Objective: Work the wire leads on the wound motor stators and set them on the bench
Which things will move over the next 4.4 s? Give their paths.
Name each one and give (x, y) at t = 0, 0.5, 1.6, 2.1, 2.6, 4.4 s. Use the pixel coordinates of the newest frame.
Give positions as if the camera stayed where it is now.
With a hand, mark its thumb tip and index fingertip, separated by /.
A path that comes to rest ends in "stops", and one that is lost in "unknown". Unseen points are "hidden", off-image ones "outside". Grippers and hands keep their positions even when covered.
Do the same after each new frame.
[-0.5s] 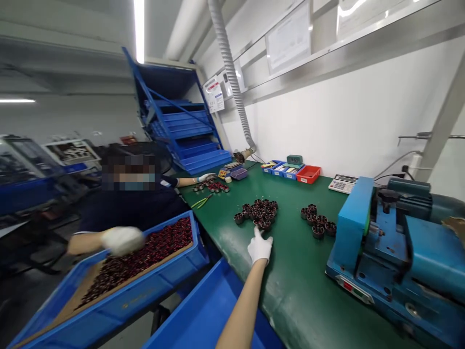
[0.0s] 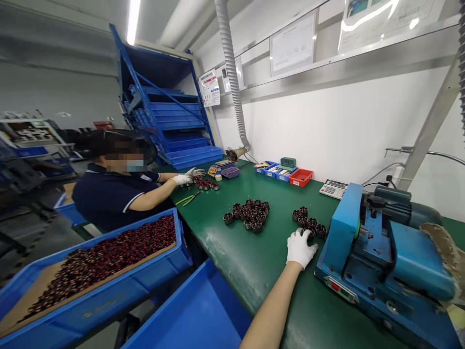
black copper-wound motor stator: (309, 236) (308, 325) outside outside (409, 311) (406, 327)
left hand: (316, 246)/(310, 232) (307, 345)/(313, 325) unknown

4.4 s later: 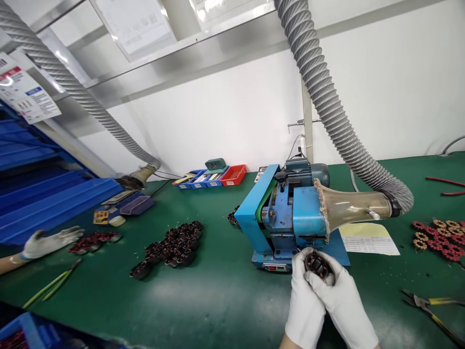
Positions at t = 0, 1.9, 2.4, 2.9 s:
black copper-wound motor stator: (318, 266) outside outside (315, 284)
left hand: (318, 266)/(310, 252) outside/(315, 311) unknown
right hand: (308, 270)/(311, 254) (335, 329)/(334, 332) (326, 311)/(325, 307) (318, 278)/(314, 269)

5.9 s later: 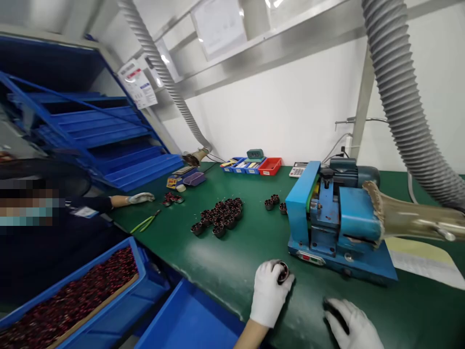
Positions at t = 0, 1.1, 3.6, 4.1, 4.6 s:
black copper-wound motor stator: (281, 272) (339, 333) hidden hidden (355, 258)
left hand: (287, 273)/(283, 271) (345, 342)/(333, 304) unknown

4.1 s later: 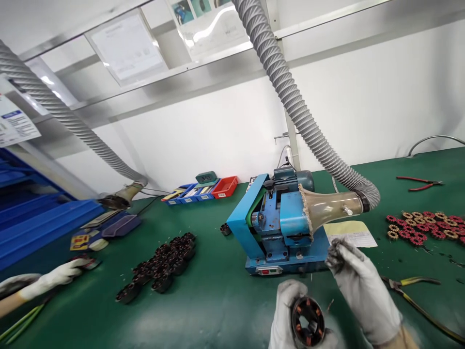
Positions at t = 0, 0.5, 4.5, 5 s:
black copper-wound motor stator: hidden (299, 255) (175, 266) (175, 266)
right hand: (342, 253)/(340, 246) (294, 251)/(296, 246) unknown

